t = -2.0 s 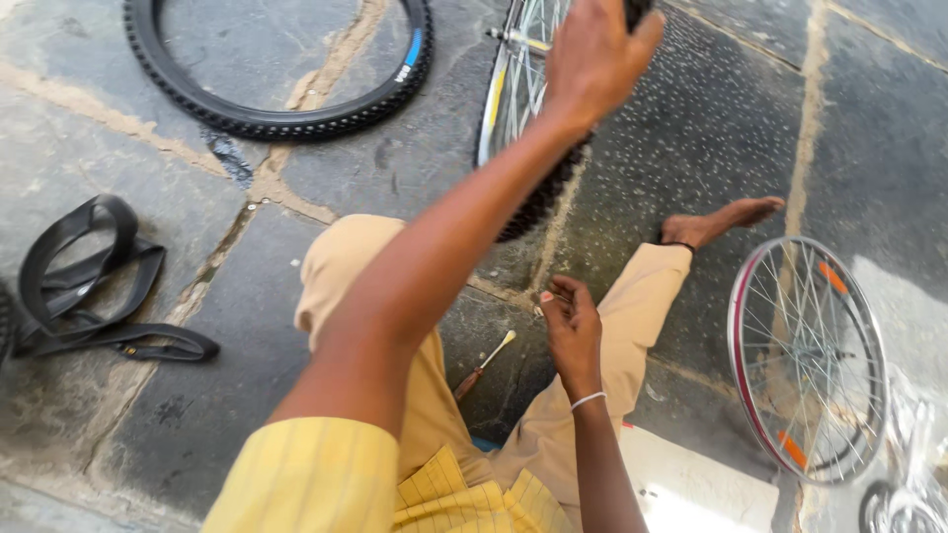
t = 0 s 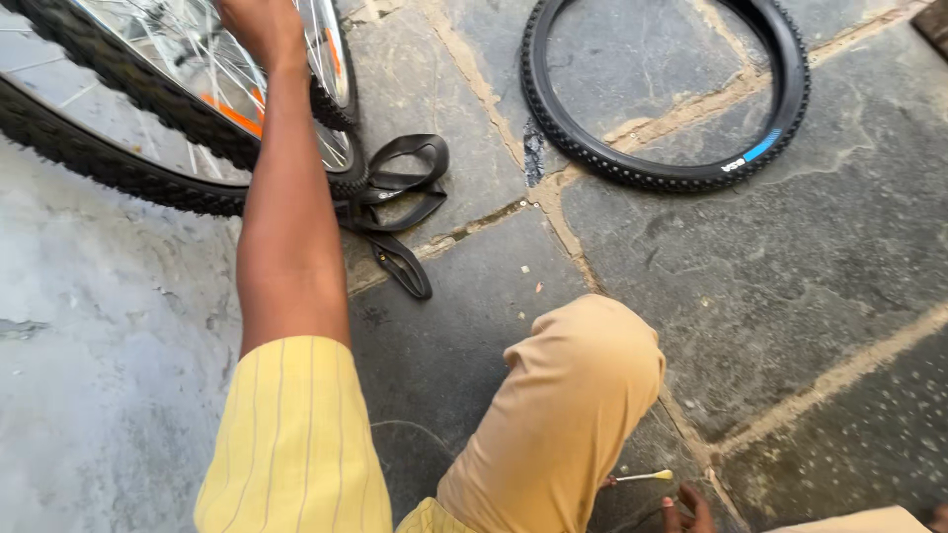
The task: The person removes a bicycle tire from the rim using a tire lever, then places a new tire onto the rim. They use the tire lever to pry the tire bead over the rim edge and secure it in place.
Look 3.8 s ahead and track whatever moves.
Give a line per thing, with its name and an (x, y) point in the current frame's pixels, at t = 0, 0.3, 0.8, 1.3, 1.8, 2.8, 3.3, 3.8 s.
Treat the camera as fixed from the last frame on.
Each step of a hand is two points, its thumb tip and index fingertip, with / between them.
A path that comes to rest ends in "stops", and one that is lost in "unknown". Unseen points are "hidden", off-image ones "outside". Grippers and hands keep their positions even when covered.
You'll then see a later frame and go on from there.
complete bicycle wheel with knobby tire: (193, 62) (260, 21) outside stops
spoked metal rim with orange reflectors: outside outside outside outside outside outside (865, 390) (783, 368)
left hand: outside outside outside (767, 483)/(854, 469) (723, 412)/(751, 369) (780, 412)/(796, 378) (774, 399)/(805, 359) (713, 382)/(742, 337)
right hand: (661, 470)/(691, 458) (659, 466)/(687, 456) (649, 479)/(667, 466) outside outside outside (843, 493)/(831, 485) (738, 475)/(733, 471)

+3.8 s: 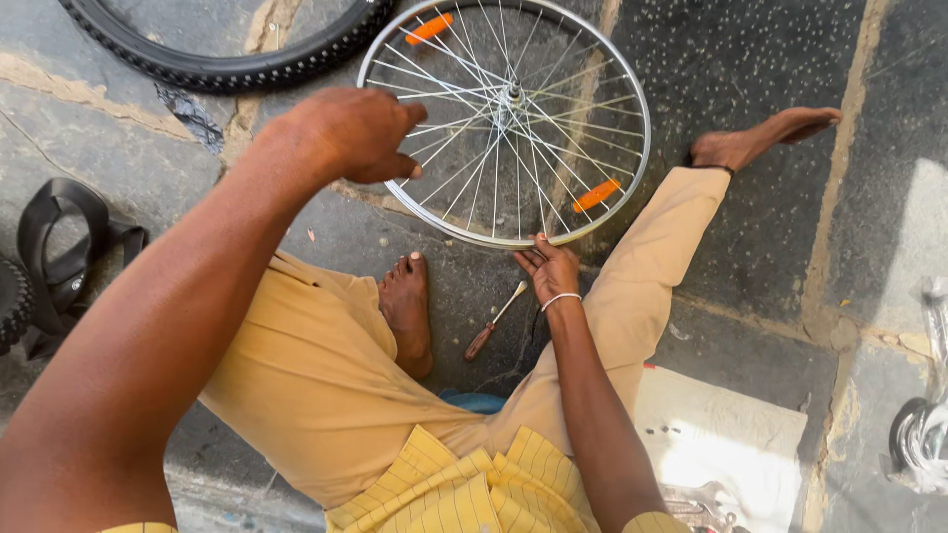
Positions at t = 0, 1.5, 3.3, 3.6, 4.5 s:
black BSA tire with blue label: (222, 22) (222, 22) outside outside (563, 98)
left hand: (414, 175)/(413, 118) outside unknown
right hand: (540, 225)/(538, 226) (634, 224)/(636, 227) outside outside/(915, 219) (706, 179)/(710, 190)

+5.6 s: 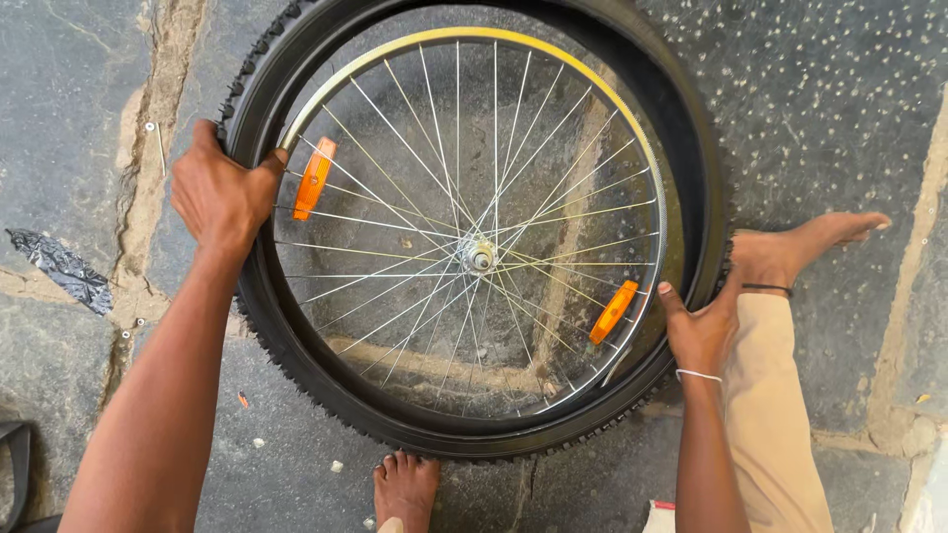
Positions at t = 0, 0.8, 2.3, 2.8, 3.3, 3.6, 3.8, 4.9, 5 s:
spoked metal rim with orange reflectors: (477, 249) (476, 249) (459, 300) (452, 308) (451, 277) (454, 275) (456, 289) (439, 305) (439, 305)
black BSA tire with blue label: (477, 215) (480, 228) (433, 282) (420, 292) (418, 274) (437, 287) (439, 302) (419, 314) (421, 314)
brown-handled screwdriver (tire lever): (613, 370) hidden (591, 487) outside outside (391, 441) (361, 444) (369, 530) (433, 459)
left hand: (281, 158)/(220, 147) (279, 196)/(248, 174) (300, 354)/(227, 354) (318, 387)/(260, 387) (273, 365)/(232, 365) (288, 343)/(246, 343) (280, 357)/(263, 356) (287, 359)/(242, 349) (315, 387)/(251, 386)
right hand: (660, 286)/(735, 262) (654, 280)/(709, 272) (557, 488)/(567, 483) outside outside (405, 477)/(414, 453) (374, 464)/(379, 448) outside (458, 508)/(452, 465)

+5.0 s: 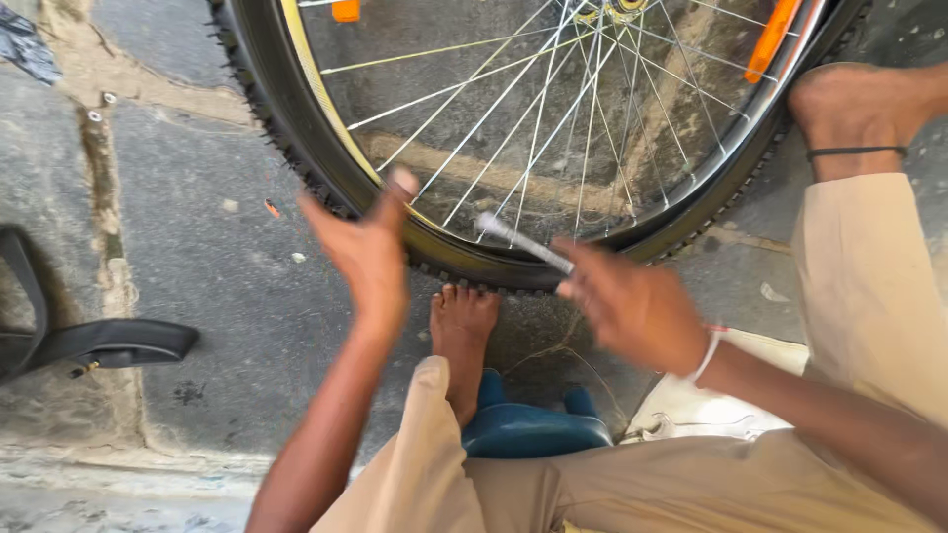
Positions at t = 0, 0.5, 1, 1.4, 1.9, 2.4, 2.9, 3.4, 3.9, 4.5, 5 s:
spoked metal rim with orange reflectors: (570, 52) (570, 65) (546, 90) (555, 75) (547, 79) (550, 93) (557, 69) (561, 56) (573, 42) (566, 49) (561, 59)
black BSA tire with blue label: (541, 67) (545, 78) (524, 99) (532, 85) (525, 90) (507, 99) (510, 75) (510, 66) (523, 57) (511, 64) (505, 69)
brown-handled screwdriver (tire lever): (545, 253) (547, 240) (539, 298) (635, 220) (603, 218) (594, 292) (685, 271) (635, 181) (663, 240) (632, 186) (652, 266)
left hand: (400, 163)/(313, 160) (425, 219)/(407, 215) (431, 213)/(399, 203) (434, 211)/(407, 209) (432, 215)/(411, 216) (442, 201)/(403, 191) (438, 196)/(399, 186) (434, 206)/(403, 201) (436, 197)/(397, 180) (433, 203)/(406, 195) (444, 194)/(391, 175)
right hand: (563, 304)/(555, 262) (555, 248)/(554, 247) (549, 328)/(553, 301) (654, 237)/(649, 227) (618, 204)/(626, 206) (582, 312)/(592, 308) (730, 290)/(697, 263) (683, 167)/(691, 172) (699, 273)/(691, 240) (666, 171)/(675, 168) (641, 281)/(656, 277)

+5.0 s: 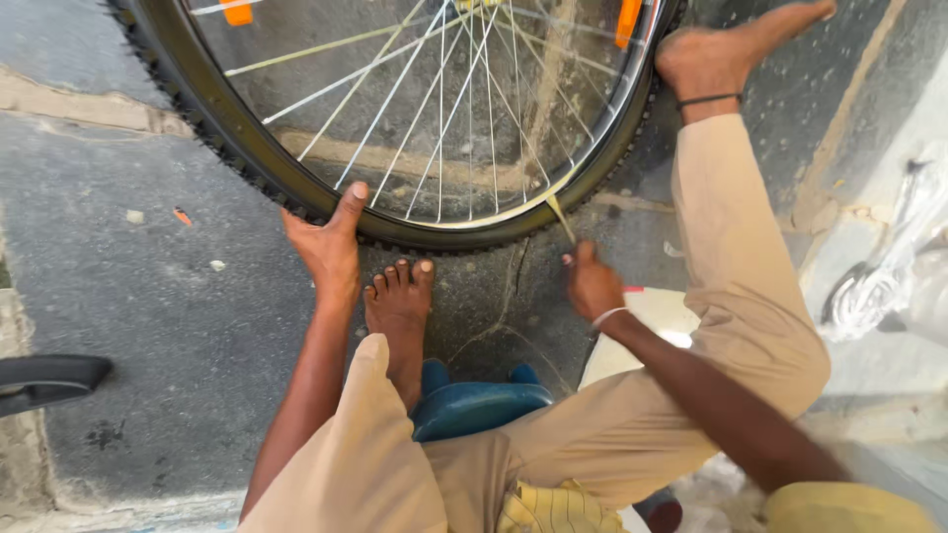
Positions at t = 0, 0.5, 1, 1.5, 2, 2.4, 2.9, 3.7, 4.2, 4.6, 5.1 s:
spoked metal rim with orange reflectors: (452, 44) outside outside (462, 27) (462, 40) (465, 33) (464, 34) outside outside outside (484, 0)
black BSA tire with blue label: (403, 56) (426, 10) (428, 18) (419, 42) (427, 53) (422, 46) (419, 48) outside outside (465, 7) (480, 37)
brown-handled screwdriver (tire lever): (569, 234) (538, 268) (486, 302) (552, 214) (530, 167) (546, 175) (530, 183) (536, 284) (763, 399) (659, 368) (691, 339)
left hand: (361, 176)/(308, 167) (404, 195)/(330, 170) (280, 100)/(158, 62) (387, 208)/(304, 208) (387, 213)/(314, 210) (384, 202)/(302, 216) (383, 202)/(304, 203) (382, 194)/(286, 177) (165, 22)/outside (331, 174)/(242, 131) (331, 250)/(289, 220)
right hand: (562, 248)/(575, 244) (497, 267)/(511, 277) (496, 303)/(488, 286) (577, 245)/(563, 213) (562, 179)/(561, 177) (559, 178)/(558, 183) (553, 200)/(560, 199) (516, 298)/(521, 306) (699, 384)/(705, 376) (641, 358)/(634, 351) (657, 310)/(676, 316)

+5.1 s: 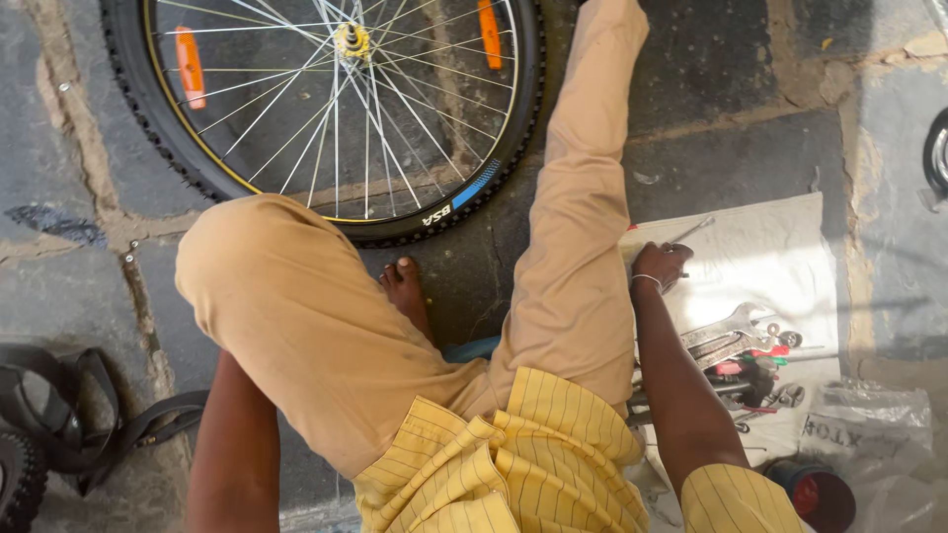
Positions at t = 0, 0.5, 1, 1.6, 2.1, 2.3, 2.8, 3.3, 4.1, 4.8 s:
brown-handled screwdriver (tire lever): (678, 238) (667, 241) (655, 245) stops
black rubber inner tube: (81, 415) (81, 415) (36, 421) (97, 243) outside outside outside (390, 8) (407, 10) (410, 7)
left hand: (291, 240)/(263, 229) (321, 368)/(314, 367) (223, 404)/(196, 403) unknown
right hand: (658, 235)/(686, 235) (520, 157)/(525, 142) (484, 180)/(487, 166) (485, 177)/(486, 163) (507, 169)/(511, 152) (513, 128)/(529, 96) (462, 62)/(459, 74) (497, 33)/(472, 56) (494, 43)/(475, 68) (491, 63)/(473, 77)

